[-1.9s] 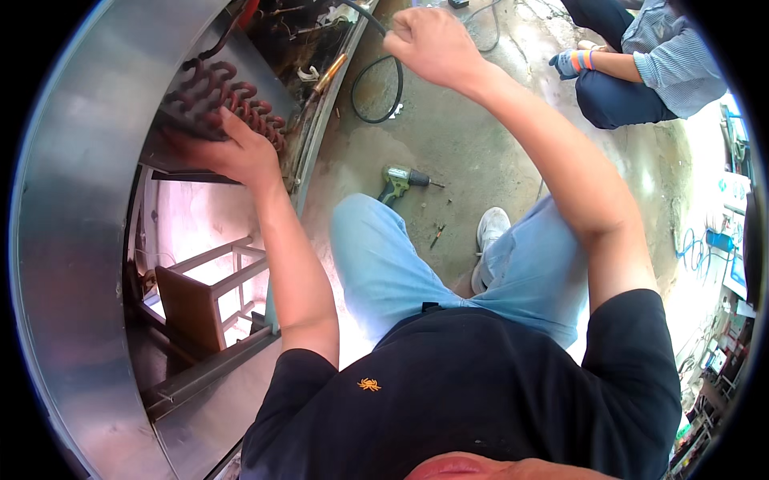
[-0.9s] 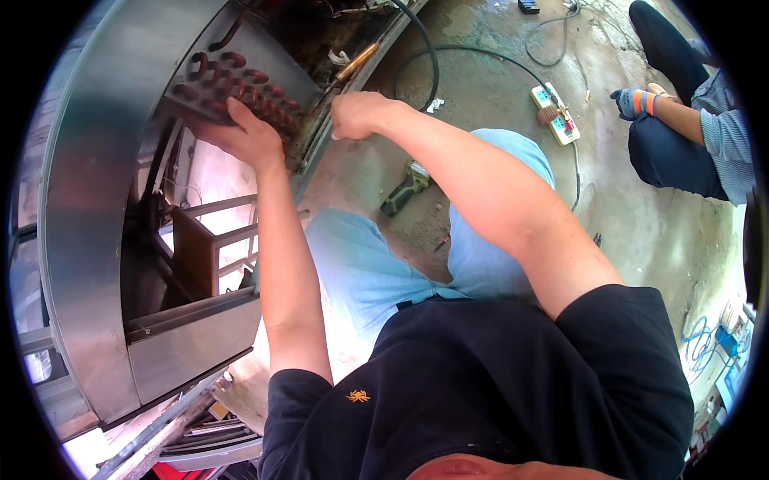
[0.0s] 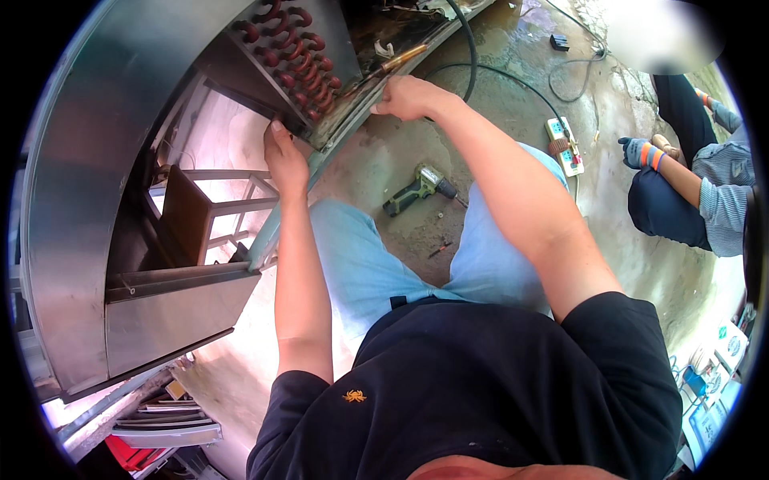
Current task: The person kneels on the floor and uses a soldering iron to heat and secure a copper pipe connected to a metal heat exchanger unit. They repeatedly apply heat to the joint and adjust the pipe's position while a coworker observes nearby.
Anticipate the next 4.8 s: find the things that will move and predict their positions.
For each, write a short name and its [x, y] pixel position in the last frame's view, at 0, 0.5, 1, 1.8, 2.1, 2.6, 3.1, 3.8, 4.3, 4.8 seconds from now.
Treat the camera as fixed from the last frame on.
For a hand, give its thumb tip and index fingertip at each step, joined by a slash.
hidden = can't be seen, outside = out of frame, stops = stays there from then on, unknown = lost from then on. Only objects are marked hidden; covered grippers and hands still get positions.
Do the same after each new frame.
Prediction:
small gray tube cutter: hidden hidden [648, 121] [630, 101] [439, 73] [373, 84] hidden hidden hidden hidden
left hand: [281, 122]/[282, 114] [307, 117]/[282, 114] [305, 115]/[281, 111] [320, 116]/[287, 113] [323, 113]/[291, 109] [327, 110]/[291, 105] [257, 21]/[231, 9] [251, 15]/[245, 4] [259, 17]/[230, 12] outside
right hand: [375, 112]/[395, 108] [372, 73]/[387, 75] [485, 17]/[495, 38] [619, 94]/[628, 90] [434, 75]/[443, 70] [374, 84]/[387, 81] [356, 100]/[378, 80] [354, 98]/[374, 80] [351, 98]/[372, 81] [345, 99]/[362, 83]

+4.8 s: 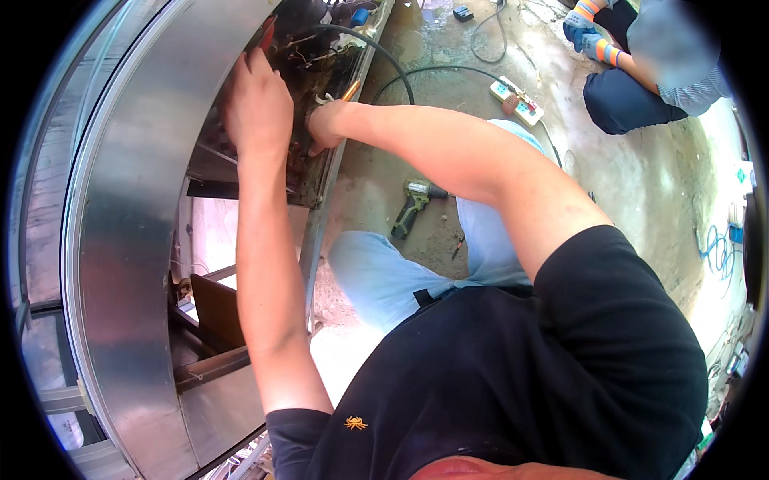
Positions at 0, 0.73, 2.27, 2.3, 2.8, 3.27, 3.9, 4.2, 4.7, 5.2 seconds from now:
copper pipe with cylindrical filter drier: [351, 91] [351, 91] [353, 98] [351, 97] [361, 89] [347, 103] stops
small gray tube cutter: hidden hidden [411, 131] [408, 129] [384, 136] [364, 124] [348, 139] [332, 134] [327, 141] [328, 132]
left hand: [276, 71]/[262, 50] [251, 54]/[250, 61] [342, 127]/[324, 111] [346, 126]/[328, 110] [341, 111]/[332, 111] [331, 125]/[322, 121] [316, 126]/[314, 98] [308, 121]/[319, 105] [304, 129]/[319, 124] [312, 130]/[316, 128]
right hand: [312, 157]/[321, 137] [316, 158]/[320, 138] [405, 138]/[420, 139] [406, 136]/[423, 139] [377, 135]/[403, 135] [360, 130]/[363, 125] [351, 132]/[349, 127] [338, 129]/[335, 134] [333, 134]/[325, 138] [334, 130]/[324, 134]

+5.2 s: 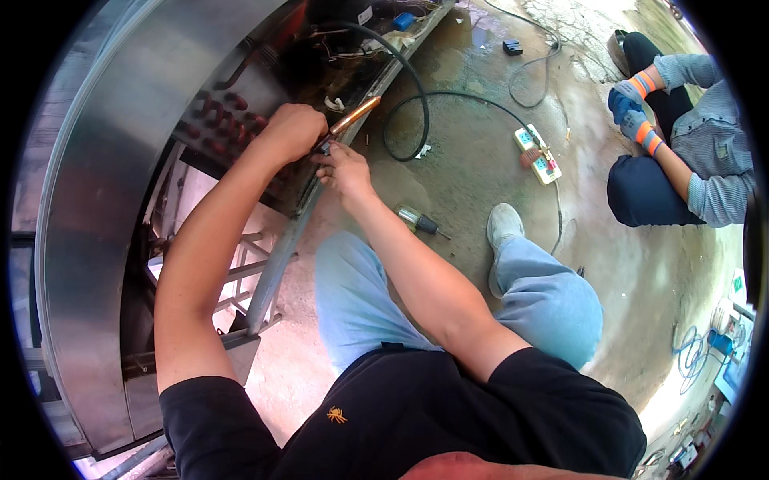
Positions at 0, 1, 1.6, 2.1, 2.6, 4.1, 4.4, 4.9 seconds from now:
copper pipe with cylindrical filter drier: [356, 115] [327, 126] [353, 116] [352, 116] [352, 115] [354, 112] stops
small gray tube cutter: [324, 145] [306, 158] [325, 149] stops
right hand: [333, 142]/[323, 143] [317, 151]/[316, 154] [333, 153]/[332, 152] [342, 143]/[338, 146] [333, 153]/[336, 150] [319, 158]/[329, 146] stops

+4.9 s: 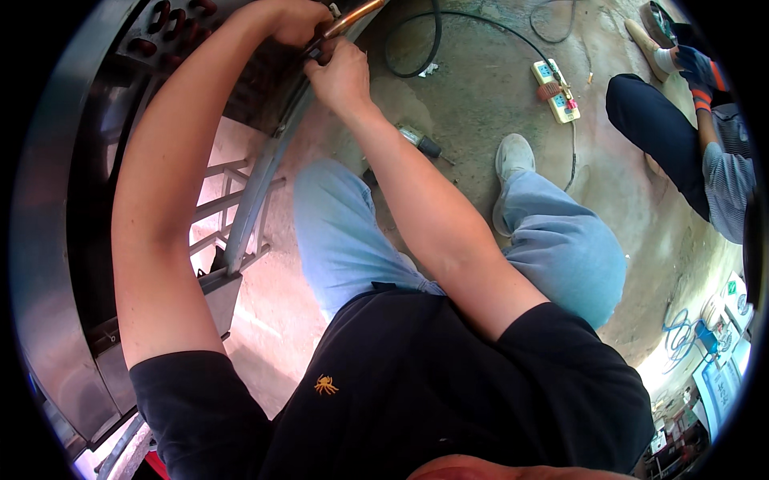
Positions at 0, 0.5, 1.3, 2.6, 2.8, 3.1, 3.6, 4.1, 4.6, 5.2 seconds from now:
copper pipe with cylindrical filter drier: [354, 17] [352, 16] [351, 18] [347, 20] [347, 20] [348, 20] [349, 20] [359, 13] [370, 12] [369, 14]
small gray tube cutter: [318, 50] [315, 52] [315, 58] [313, 55] [314, 55] [315, 57] [316, 42] [282, 132] [311, 80] [324, 82]
left hand: [292, 41]/[314, 37] [291, 35]/[314, 30] [290, 49]/[316, 39] [290, 48]/[317, 35] [289, 49]/[316, 36] [291, 49]/[314, 38] [309, 22]/[316, 17] [275, 112]/[287, 107] [317, 82]/[316, 72] [298, 67]/[310, 63]
right hand: [309, 62]/[325, 52] [311, 64]/[326, 48] [307, 65]/[324, 52] [310, 68]/[325, 52] [312, 68]/[327, 55] [310, 66]/[322, 54] [327, 49]/[339, 52] [307, 51]/[315, 40] [306, 67]/[315, 54] [305, 65]/[314, 55]

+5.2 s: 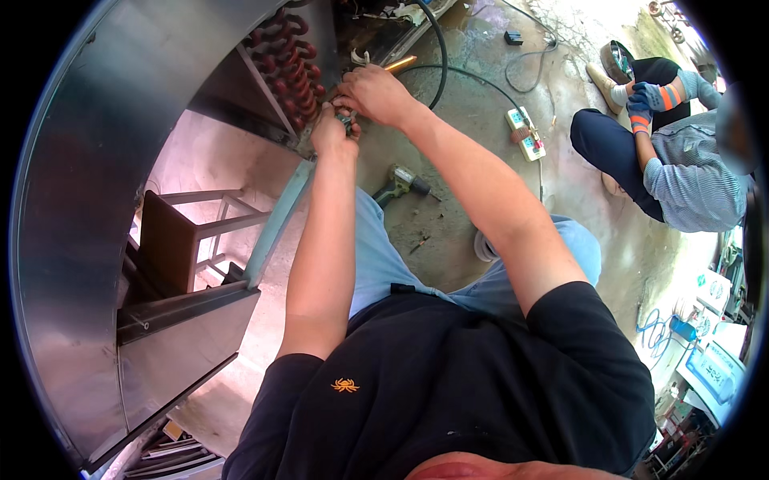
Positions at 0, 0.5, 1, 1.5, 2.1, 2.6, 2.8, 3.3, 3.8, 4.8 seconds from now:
copper pipe with cylindrical filter drier: [395, 66] [398, 69] [399, 65] [395, 66] [394, 65] [397, 71] [398, 77] [401, 87] [413, 76] [400, 78]
small gray tube cutter: [346, 120] [344, 121] [343, 112] hidden hidden hidden hidden hidden [347, 97] [364, 114]
left hand: [325, 103]/[336, 101] [321, 103]/[335, 105] [344, 102]/[347, 108] [335, 94]/[333, 91] [334, 98]/[327, 97] [333, 98]/[327, 98] [328, 98]/[324, 99] [327, 96]/[325, 96] [355, 107]/[349, 104] [362, 117]/[365, 101]
right hand: [338, 101]/[343, 94] [337, 103]/[344, 98] [340, 99]/[345, 92] [349, 93]/[348, 93] [348, 94]/[347, 93] [349, 96]/[348, 94] [348, 96]/[346, 94] [348, 96]/[347, 95] [379, 83]/[384, 82] [369, 117]/[366, 113]

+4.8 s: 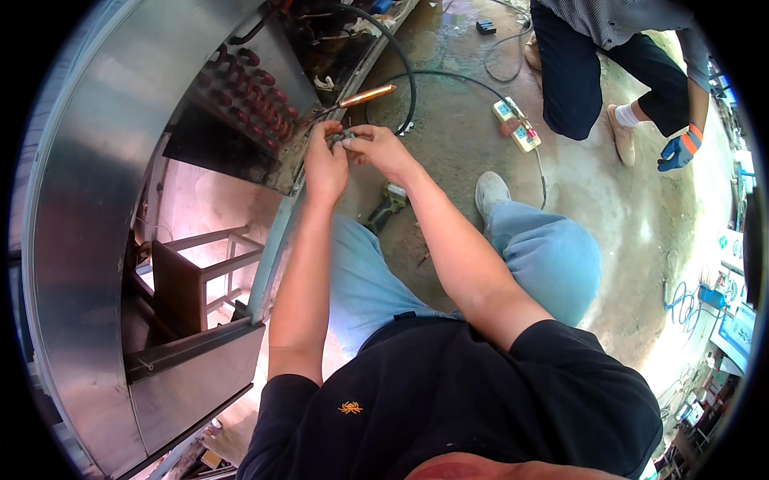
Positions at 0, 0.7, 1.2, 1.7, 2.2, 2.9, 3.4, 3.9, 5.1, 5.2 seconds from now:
copper pipe with cylindrical filter drier: [367, 96] [361, 98] [361, 97] [370, 106] [378, 104] stops
small gray tube cutter: [339, 139] [328, 117] [333, 122] [344, 130] stops
left hand: [336, 143]/[337, 126] [313, 98]/[326, 89] [314, 118]/[320, 111] [319, 130]/[325, 121] [320, 110]/[336, 109] [324, 112]/[335, 113] [325, 114]/[328, 115] [329, 114]/[334, 115] stops
right hand: [344, 142]/[342, 137] [324, 124]/[332, 113] [319, 123]/[330, 111] [330, 134]/[339, 120] [332, 135]/[341, 122] [343, 128]/[342, 120] [346, 126]/[342, 120] [346, 126]/[341, 125] stops

